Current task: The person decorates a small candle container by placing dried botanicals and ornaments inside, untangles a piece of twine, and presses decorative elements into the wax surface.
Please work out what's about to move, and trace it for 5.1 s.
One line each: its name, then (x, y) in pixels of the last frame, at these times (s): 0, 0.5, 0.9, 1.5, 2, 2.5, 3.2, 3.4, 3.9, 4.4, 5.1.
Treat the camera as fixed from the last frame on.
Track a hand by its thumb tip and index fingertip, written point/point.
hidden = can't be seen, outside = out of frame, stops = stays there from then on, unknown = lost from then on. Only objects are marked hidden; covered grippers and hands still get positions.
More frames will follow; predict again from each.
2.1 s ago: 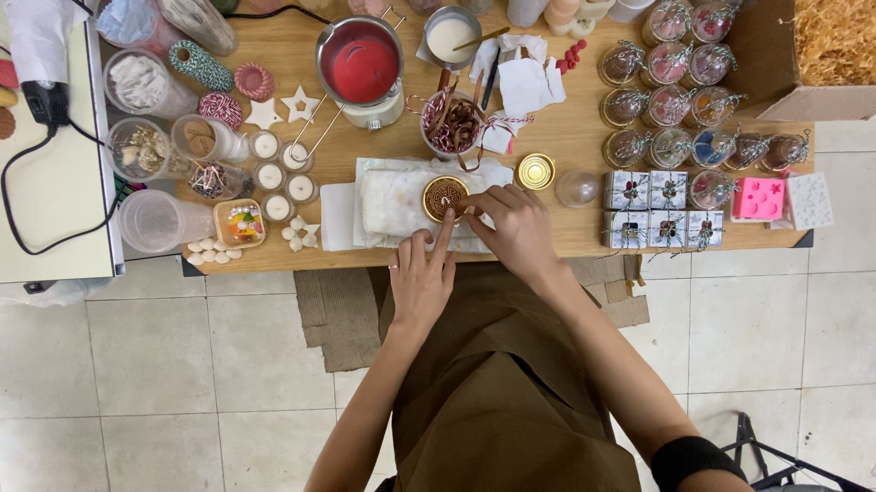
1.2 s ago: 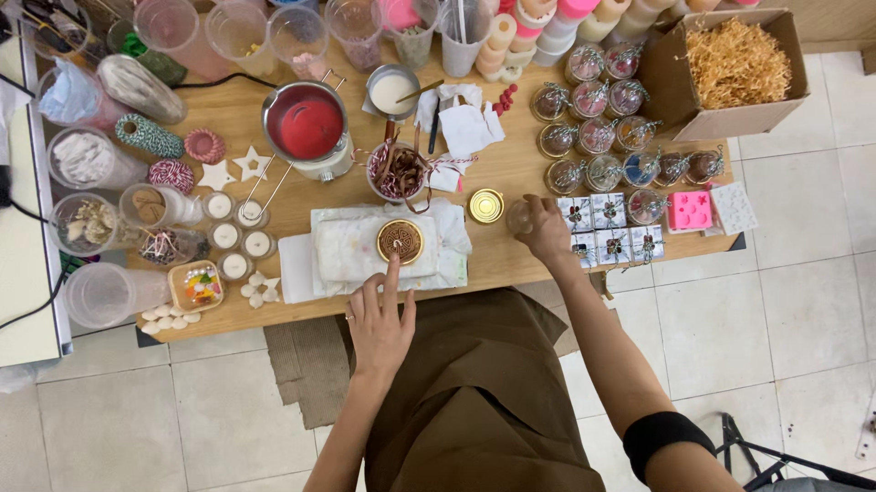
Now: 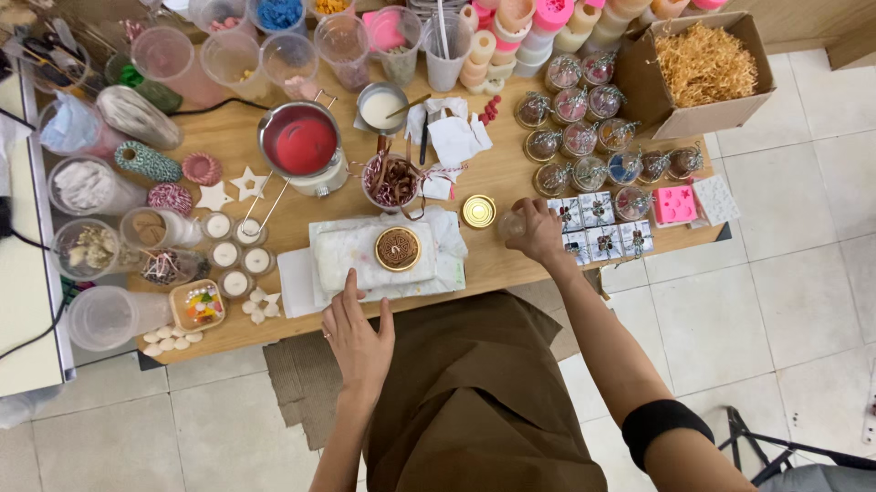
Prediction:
clear plastic dome lid: (513, 227) (516, 219) (458, 235) (392, 253) stops
tangled red and white twine: (394, 180) (394, 180) (394, 180) (394, 180) (394, 180) (394, 180) (373, 175) (378, 168) (383, 173) (397, 172) (394, 179)
left hand: (385, 301)/(351, 270) (371, 302)/(337, 272) (375, 297)/(348, 265) (373, 297)/(348, 265) (377, 293)/(373, 257) (368, 289)/(352, 256) (349, 289)/(330, 260) (348, 235)/(321, 204) (386, 157)/(386, 149) (383, 163)/(386, 153) (385, 166)/(387, 160)
right hand: (510, 246)/(517, 208) (510, 240)/(522, 200) (432, 269)/(444, 223) (394, 277)/(379, 238) (387, 273)/(373, 240) (384, 263)/(379, 223) (362, 154)/(367, 149) (364, 131)/(367, 126) (359, 97)/(359, 98) unknown

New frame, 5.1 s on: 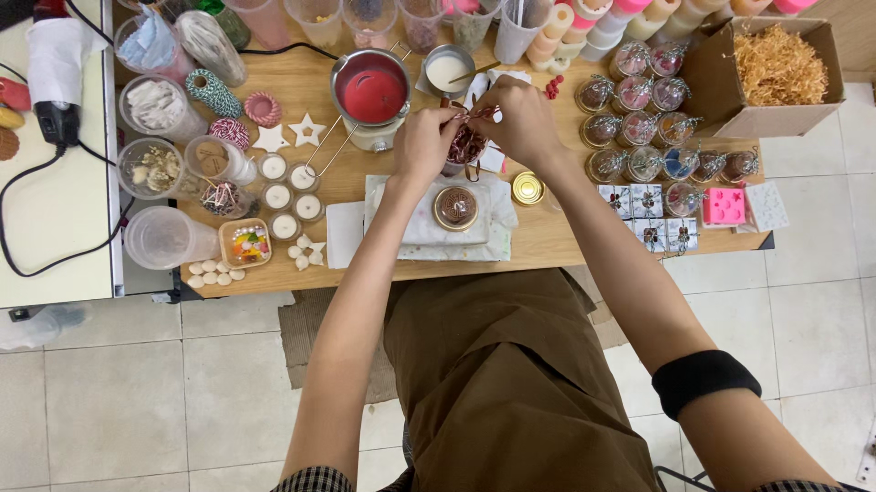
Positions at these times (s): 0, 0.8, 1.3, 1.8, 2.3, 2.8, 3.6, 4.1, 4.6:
left hand: (459, 118)/(461, 112) (454, 129)/(457, 121) (455, 134)/(457, 111) (438, 133)/(449, 112) (469, 135)/(464, 104) (467, 120)/(456, 103) (465, 122)/(459, 107) (461, 120)/(455, 111) (453, 127)/(446, 121)
right hand: (471, 126)/(477, 112) (501, 86)/(505, 77) (515, 55)/(519, 55) (542, 24)/(545, 28) (516, 56)/(520, 57) (548, 25)/(547, 25) (480, 122)/(482, 110) (478, 125)/(486, 112) (486, 112)/(495, 103)

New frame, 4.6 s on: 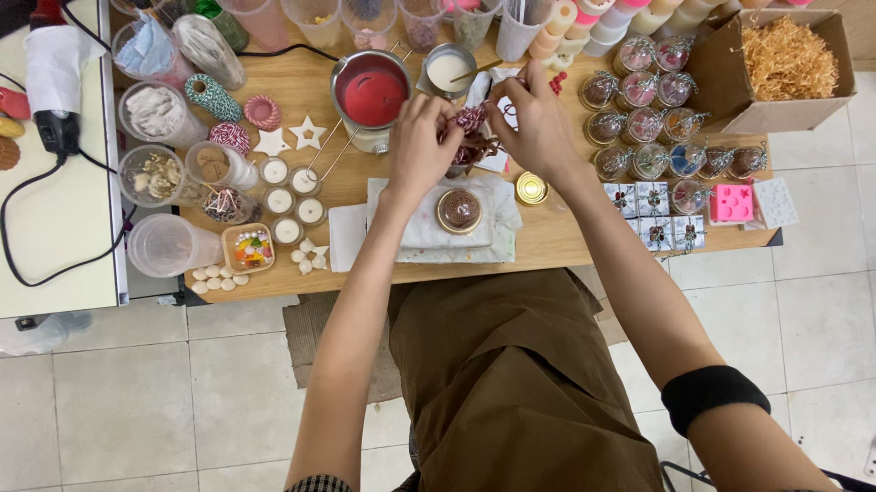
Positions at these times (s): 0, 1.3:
left hand: (455, 126)/(447, 119) (485, 132)/(460, 116)
right hand: (488, 110)/(497, 101) (562, 26)/(563, 23)

